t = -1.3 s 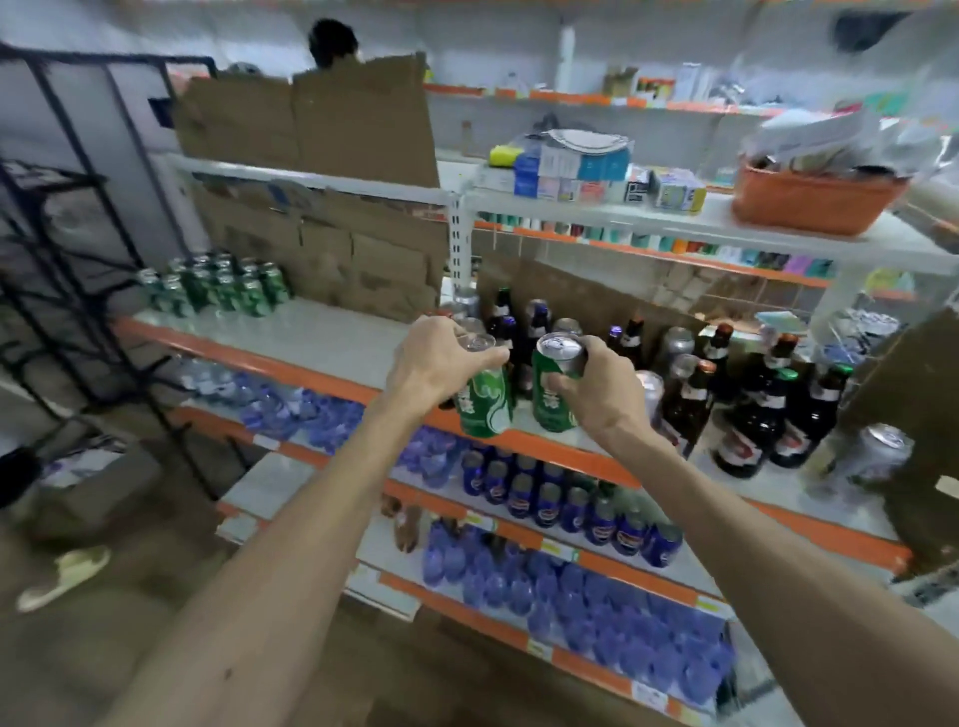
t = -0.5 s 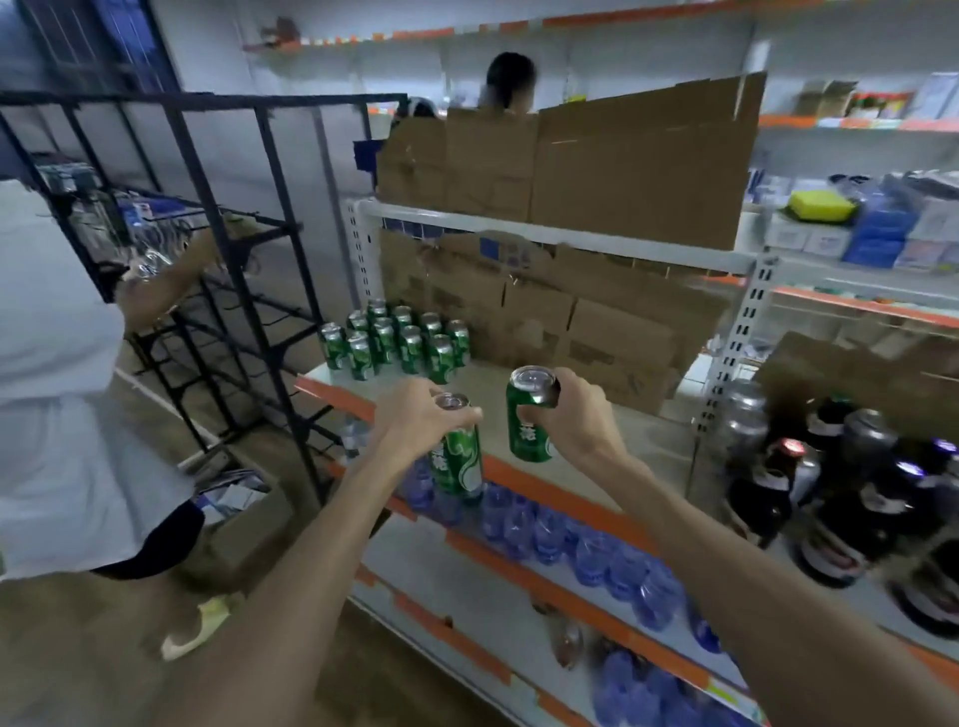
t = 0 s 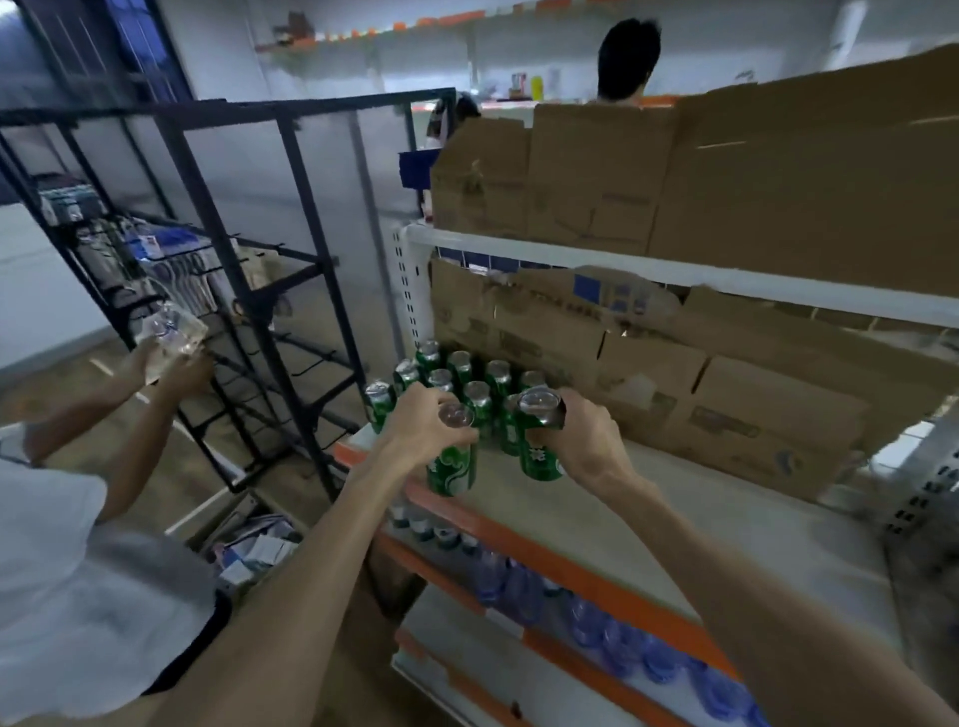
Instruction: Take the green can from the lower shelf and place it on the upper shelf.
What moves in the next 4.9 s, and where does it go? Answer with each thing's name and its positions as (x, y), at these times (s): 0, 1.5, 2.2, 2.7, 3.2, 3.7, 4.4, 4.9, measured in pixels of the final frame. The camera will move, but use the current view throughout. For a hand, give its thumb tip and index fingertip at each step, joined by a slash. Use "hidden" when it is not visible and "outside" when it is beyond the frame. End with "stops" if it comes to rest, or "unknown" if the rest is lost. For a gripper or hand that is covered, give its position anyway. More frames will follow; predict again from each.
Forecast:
green soda can: (451, 450) (453, 431) stops
green soda can: (541, 433) (487, 443) stops
left hand: (482, 432)/(457, 405) (457, 437)/(458, 419) (453, 426)/(436, 407) (445, 428)/(454, 415) (444, 430)/(456, 412) (425, 425)/(445, 395) (410, 421)/(432, 394) (378, 407)/(392, 375)
right hand: (527, 431)/(548, 403) (478, 452)/(503, 432) (487, 432)/(499, 428) (487, 430)/(497, 427) (480, 439)/(496, 429) (480, 441)/(501, 426) (483, 448)/(503, 424) (481, 449)/(507, 424)

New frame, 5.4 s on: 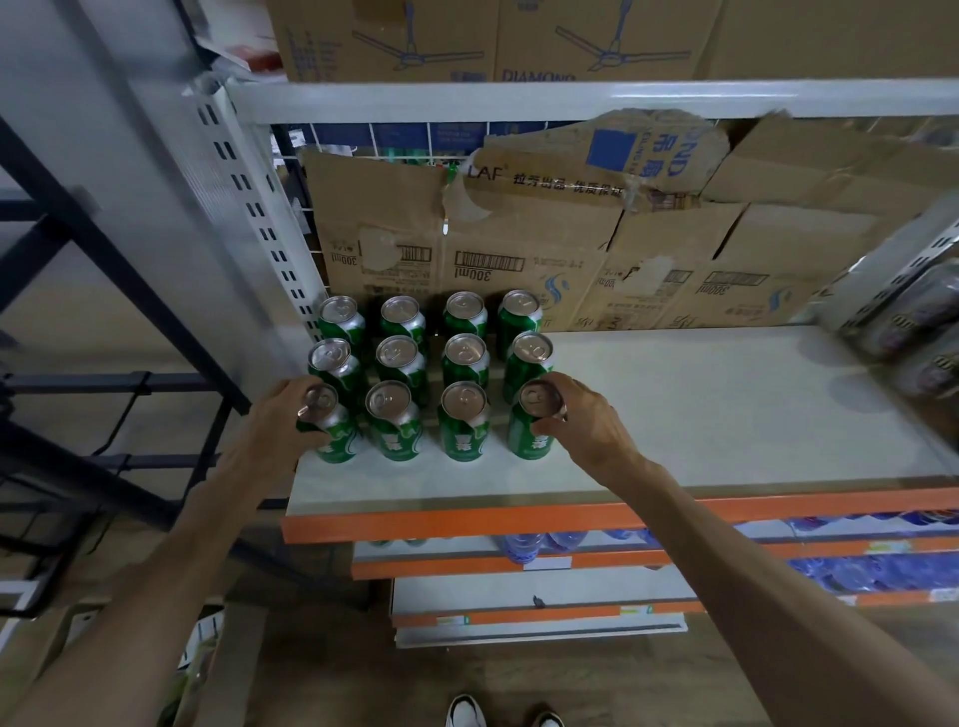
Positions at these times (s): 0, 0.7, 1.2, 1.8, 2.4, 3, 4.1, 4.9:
left hand: (324, 446)/(319, 390) (371, 423)/(340, 370) (732, 448)/(728, 422) outside outside outside outside outside
right hand: (536, 427)/(538, 384) (570, 413)/(600, 378) (842, 516)/(853, 490) outside outside outside outside outside

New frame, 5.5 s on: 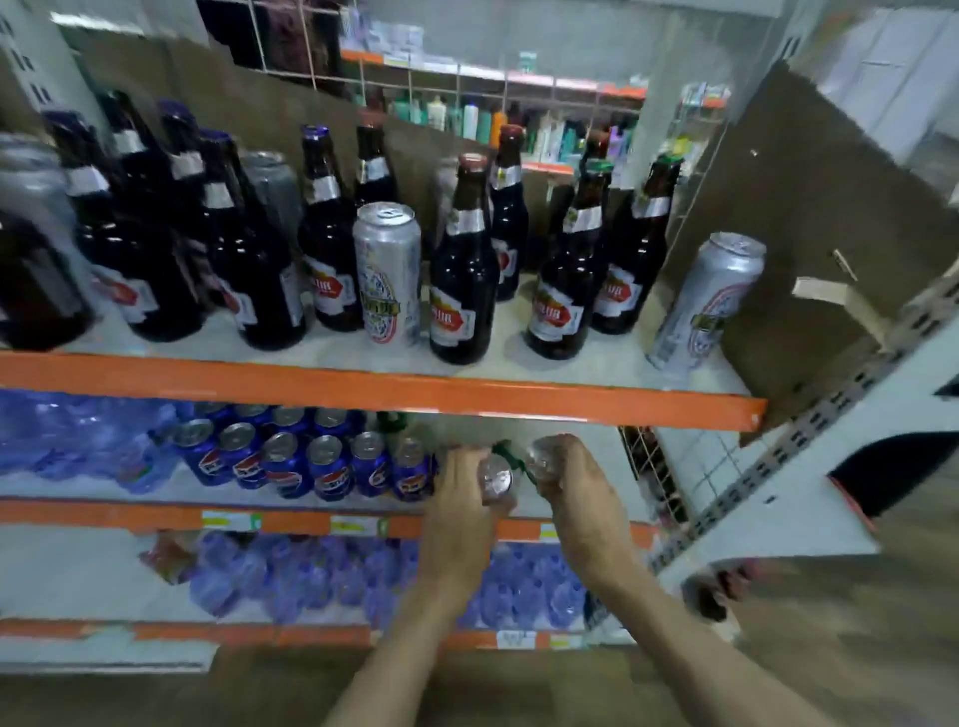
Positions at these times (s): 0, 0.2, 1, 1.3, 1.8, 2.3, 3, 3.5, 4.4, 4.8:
green soda can: (496, 477) (456, 494) hidden hidden hidden outside outside outside outside outside
green soda can: (542, 460) (514, 486) hidden hidden outside outside outside outside outside outside
left hand: (519, 498)/(496, 458) (474, 528)/(450, 463) unknown
right hand: (543, 484)/(546, 453) (507, 502)/(512, 478) unknown

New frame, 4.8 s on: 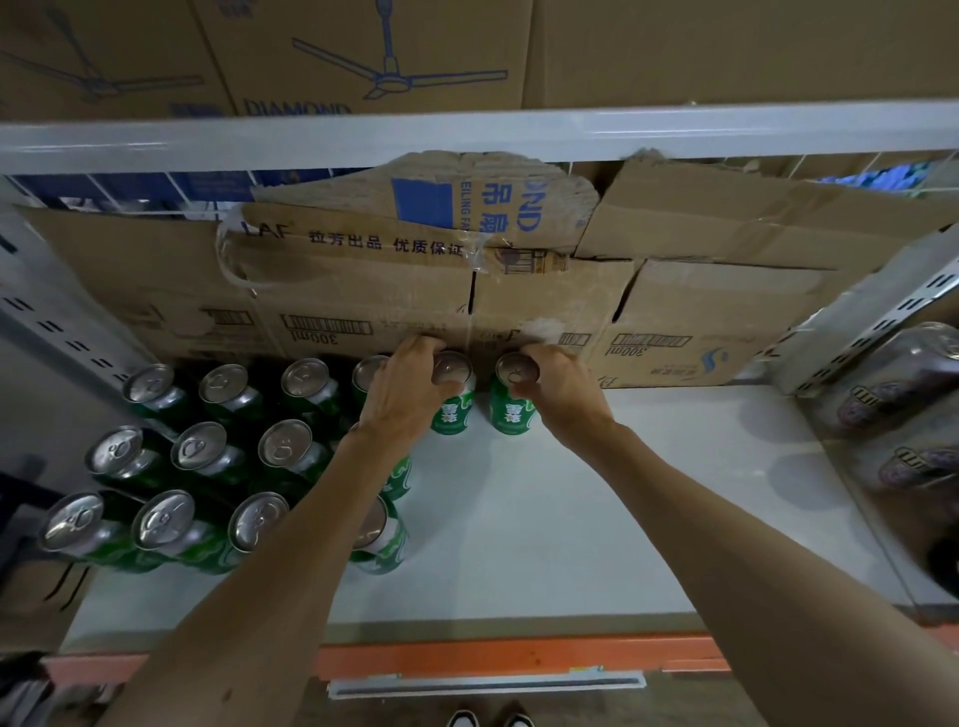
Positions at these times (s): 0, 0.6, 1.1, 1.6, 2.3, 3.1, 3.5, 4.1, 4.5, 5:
left hand: (458, 380)/(443, 344) (456, 384)/(443, 353) (459, 400)/(444, 356) (465, 407)/(436, 357) outside unknown
right hand: (511, 390)/(514, 357) (517, 386)/(518, 364) (515, 391)/(525, 353) (520, 386)/(533, 345) outside unknown

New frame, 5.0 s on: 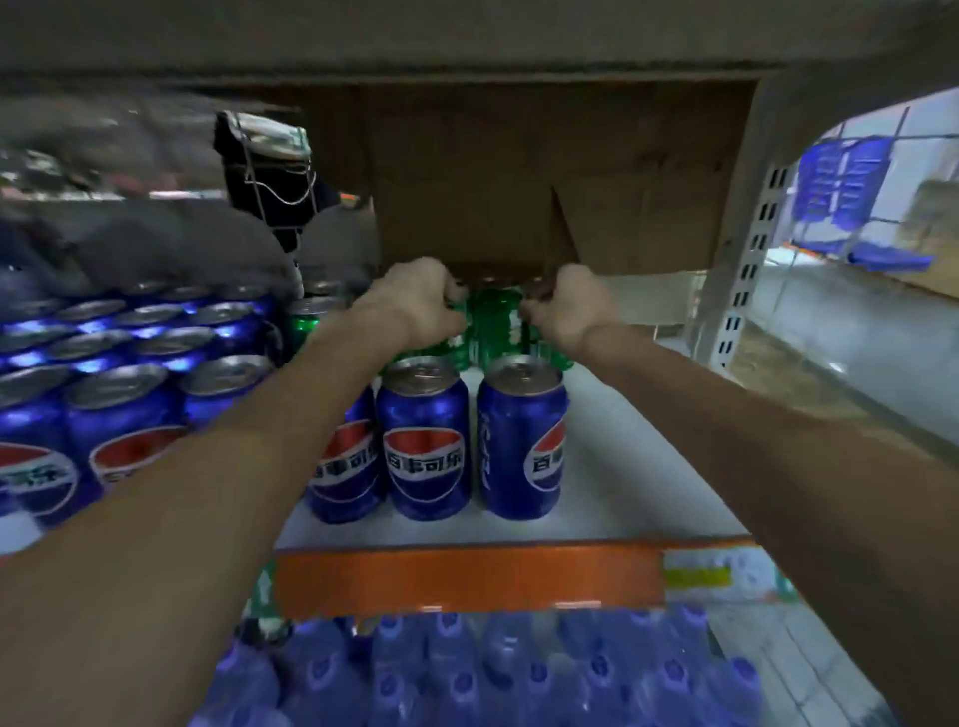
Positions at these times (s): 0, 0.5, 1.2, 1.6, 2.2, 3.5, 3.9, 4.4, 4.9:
green soda can: (496, 321) (503, 331) (525, 322) (726, 288) hidden hidden hidden hidden outside
green soda can: (548, 325) (556, 325) (591, 314) (886, 211) hidden hidden hidden hidden outside
left hand: (466, 318)/(457, 302) (525, 301)/(499, 279) (543, 312)/(517, 271) (740, 283)/(688, 290) unknown
right hand: (523, 302)/(534, 309) (538, 301)/(563, 300) (569, 292)/(593, 292) (798, 226)/(835, 238) unknown

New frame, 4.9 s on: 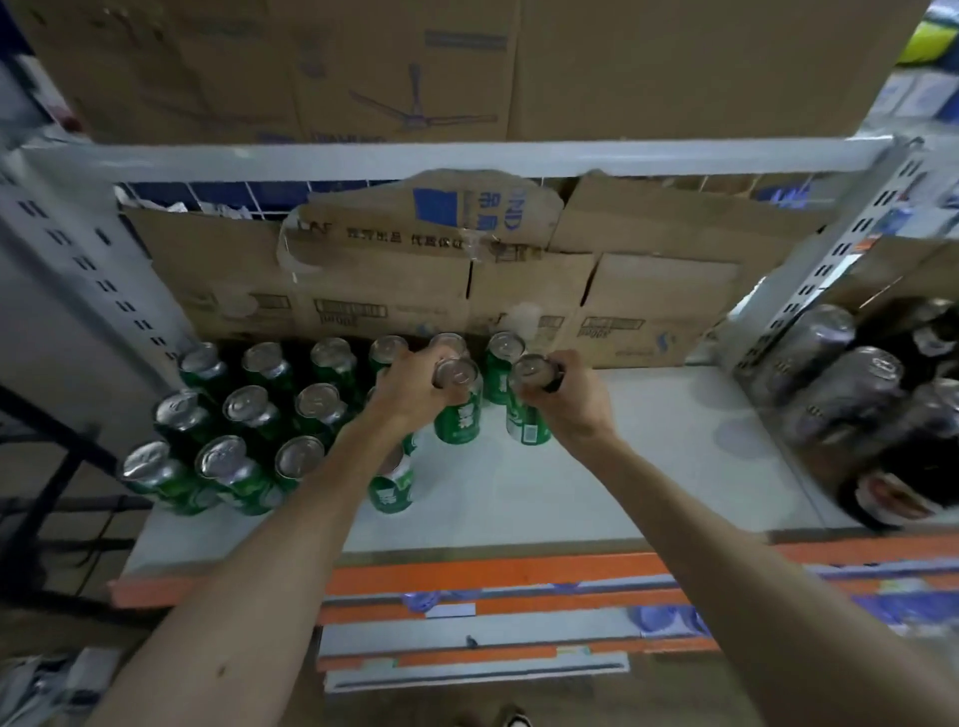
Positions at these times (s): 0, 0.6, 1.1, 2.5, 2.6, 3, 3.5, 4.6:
green soda can: (457, 400) (460, 407) (458, 412) (456, 411) (455, 411) (455, 408) (458, 420) hidden
green soda can: (530, 400) (512, 406) (513, 410) (510, 409) (509, 409) (509, 408) (513, 409) hidden
left hand: (474, 389)/(461, 361) (466, 401)/(464, 369) (472, 404)/(456, 369) (463, 405)/(455, 368) (463, 405)/(455, 367) (462, 406)/(453, 365) (483, 363)/(483, 351) outside
right hand: (520, 385)/(542, 365) (505, 410)/(522, 381) (500, 400)/(530, 378) (519, 414)/(509, 378) (520, 415)/(508, 378) (519, 419)/(507, 367) (565, 393)/(575, 361) outside

